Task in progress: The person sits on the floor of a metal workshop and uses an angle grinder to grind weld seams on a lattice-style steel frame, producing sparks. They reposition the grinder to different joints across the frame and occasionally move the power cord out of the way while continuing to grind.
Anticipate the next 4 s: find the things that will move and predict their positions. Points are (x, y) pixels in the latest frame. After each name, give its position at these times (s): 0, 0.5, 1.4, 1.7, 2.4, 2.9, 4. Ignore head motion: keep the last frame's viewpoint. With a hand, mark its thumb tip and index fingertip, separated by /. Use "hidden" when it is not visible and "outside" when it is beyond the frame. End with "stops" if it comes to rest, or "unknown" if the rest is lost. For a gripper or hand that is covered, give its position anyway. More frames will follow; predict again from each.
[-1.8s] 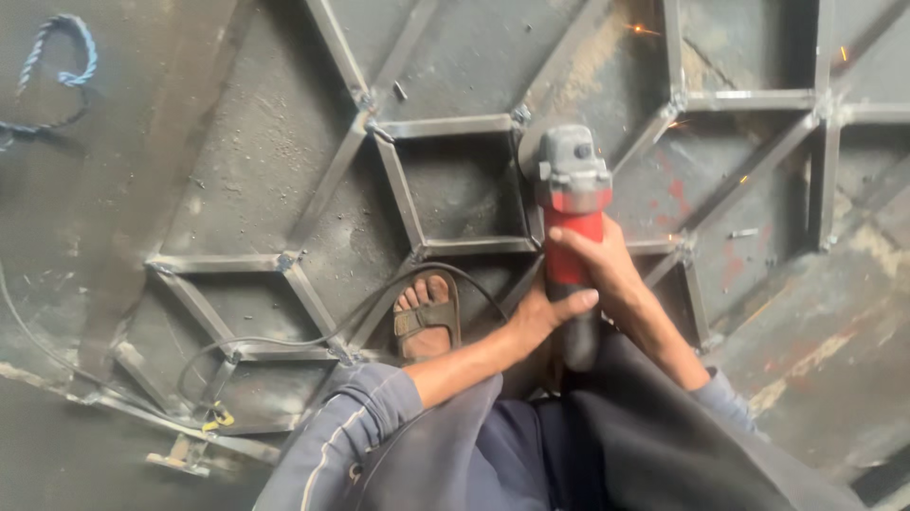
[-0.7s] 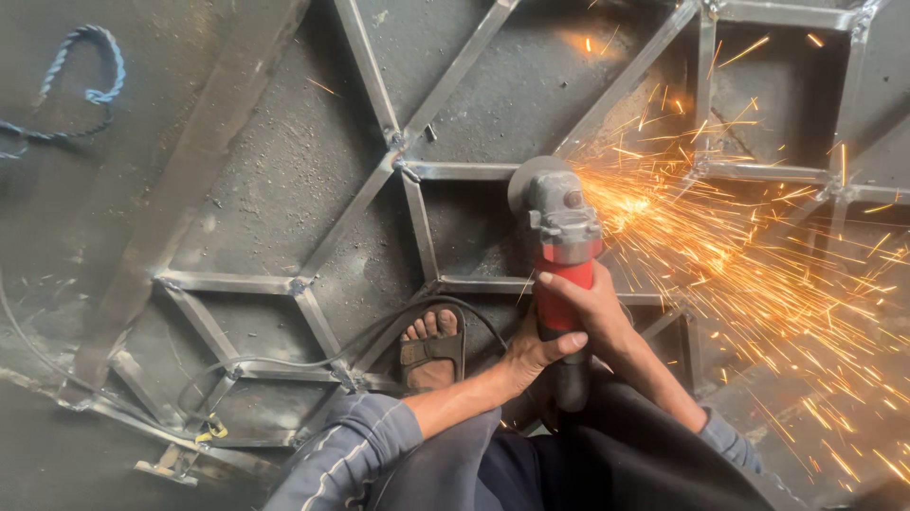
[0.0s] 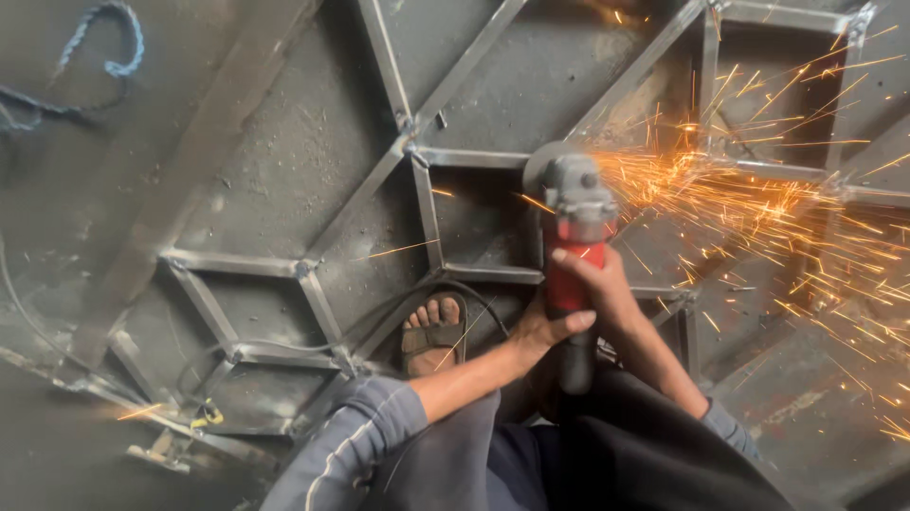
red angle grinder: (576, 255) (558, 225) (580, 216) (571, 230) (562, 214) (564, 199) (601, 233)
left hand: (582, 310)/(573, 268) (568, 281)/(560, 248) (585, 267)/(595, 261) (581, 279)/(588, 270) (572, 261)/(581, 252) (580, 243)/(588, 230) (606, 222)/(619, 249)
right hand: (558, 250)/(555, 239) (542, 227)/(548, 212) (547, 239)/(560, 214) (543, 257)/(549, 228) (530, 240)/(542, 203) (529, 227)/(537, 194) (569, 215)/(570, 195)

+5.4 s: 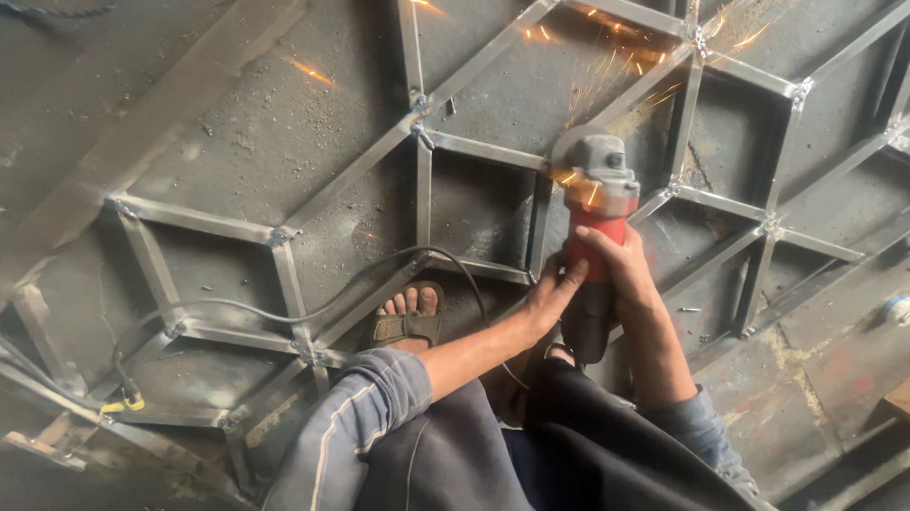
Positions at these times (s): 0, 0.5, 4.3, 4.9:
red angle grinder: (596, 234) (568, 251) (629, 252) (597, 277)
left hand: (580, 264)/(576, 250) (550, 286)/(548, 272) outside (448, 441)/(471, 416)
right hand: (584, 232)/(581, 221) (556, 249)/(551, 234) (635, 267)/(635, 242) (585, 274)/(582, 258)

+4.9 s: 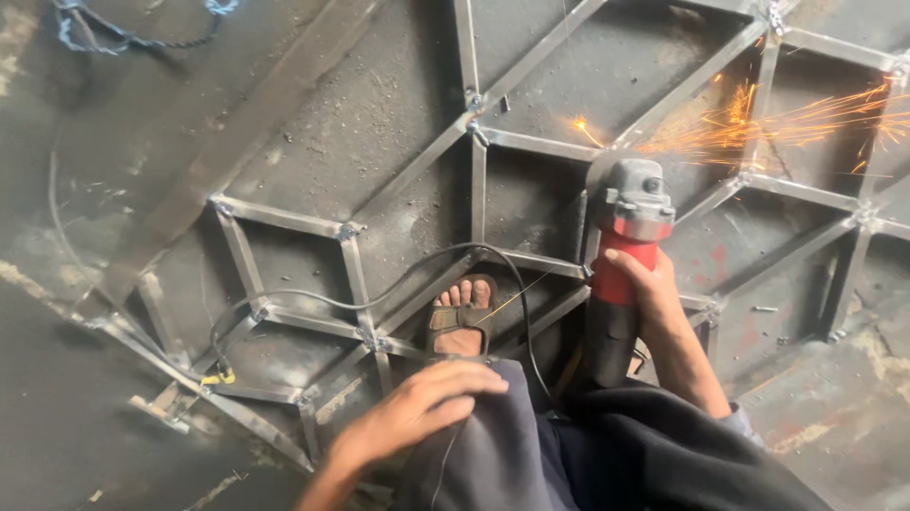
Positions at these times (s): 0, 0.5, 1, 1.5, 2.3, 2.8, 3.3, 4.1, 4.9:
red angle grinder: (626, 255) (624, 269) (620, 269) (615, 255) (594, 269) (601, 261) (602, 271) (589, 242) (605, 250)
black power cord: (373, 304) (390, 295) (259, 444) (336, 366) stops
left hand: (473, 408)/(495, 386) (535, 282)/(519, 258) (377, 414)/(384, 422) (532, 287)/(533, 266) (600, 331)/(580, 270) (605, 323)/(593, 266) (597, 328)/(591, 272) (587, 290)/(569, 258) (608, 293)/(591, 268)
right hand: (613, 253)/(611, 238) (612, 266)/(607, 254) (606, 266)/(603, 250) (608, 249)/(601, 238) (581, 271)/(580, 257) (588, 259)/(586, 249) (589, 269)/(586, 252) (587, 239)/(579, 225) (599, 245)/(591, 235)

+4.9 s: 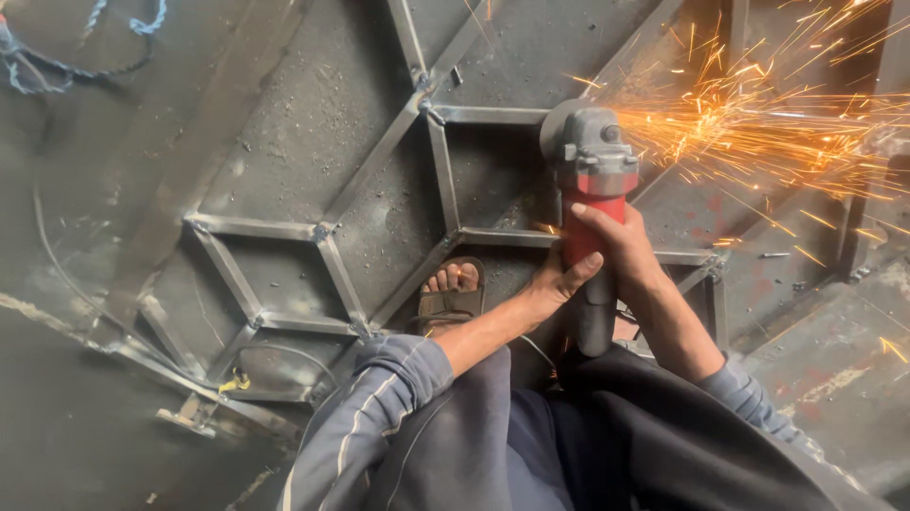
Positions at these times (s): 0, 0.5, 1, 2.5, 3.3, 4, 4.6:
red angle grinder: (593, 213) (593, 211) (627, 234) (640, 173) (665, 156) (654, 154) (667, 148)
left hand: (597, 259)/(585, 233) (598, 255)/(593, 228) (563, 318)/(570, 276) (663, 245)/(637, 213) (664, 228)/(637, 198) (662, 214)/(640, 178) (662, 207)/(646, 177)
right hand: (583, 209)/(577, 199) (587, 202)/(578, 196) (613, 228)/(609, 212) (614, 191)/(634, 147) (632, 179)/(644, 152) (617, 179)/(633, 152) (632, 164)/(650, 140)

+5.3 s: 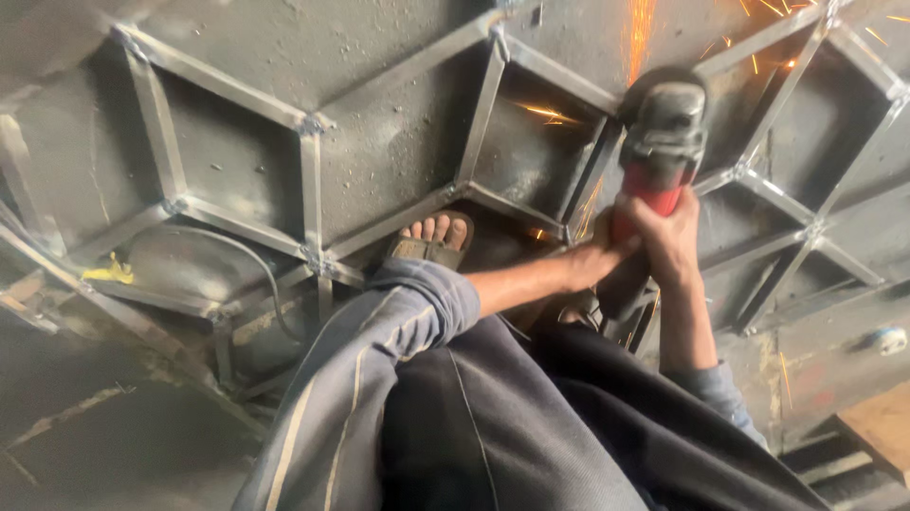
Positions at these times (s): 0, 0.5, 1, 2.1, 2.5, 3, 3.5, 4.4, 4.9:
red angle grinder: (650, 192) (657, 189) (657, 194) (597, 236) (589, 203) (554, 185) (557, 189) (569, 173) (581, 171)
left hand: (633, 236)/(623, 200) (633, 234)/(626, 211) (633, 241)/(615, 206) (598, 286)/(579, 245) (589, 254)/(574, 219) (560, 235)/(551, 212) (559, 235)/(561, 217) (570, 212)/(576, 208) (586, 207)/(596, 200)
right hand: (621, 200)/(633, 182) (632, 194)/(649, 172) (632, 198)/(648, 184) (580, 241)/(580, 220) (571, 211)/(570, 190) (530, 191)/(531, 176) (543, 189)/(542, 185) (546, 165)/(550, 161) (563, 161)/(564, 153)

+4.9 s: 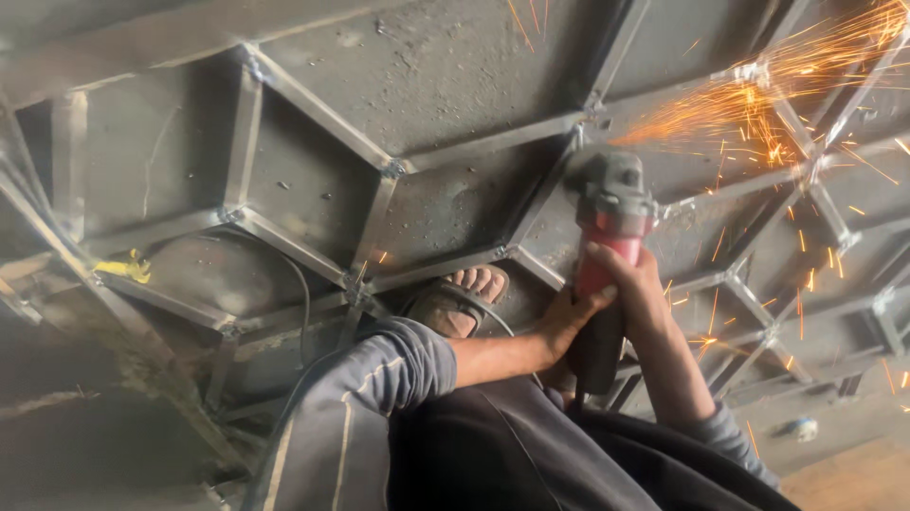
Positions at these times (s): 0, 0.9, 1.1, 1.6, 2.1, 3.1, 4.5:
red angle grinder: (606, 255) (619, 231) (617, 233) (624, 231) (623, 230) (609, 277) (581, 278)
left hand: (607, 288)/(605, 279) (600, 260)/(616, 252) (607, 263)/(612, 243) (617, 268)/(623, 258) (611, 264)/(618, 250) (620, 322)/(596, 307) (587, 328)/(585, 317)
right hand: (598, 246)/(594, 237) (594, 236)/(611, 209) (592, 242)/(601, 221) (600, 236)/(613, 218) (600, 238)/(611, 216) (603, 280)/(590, 267) (573, 277)/(569, 267)

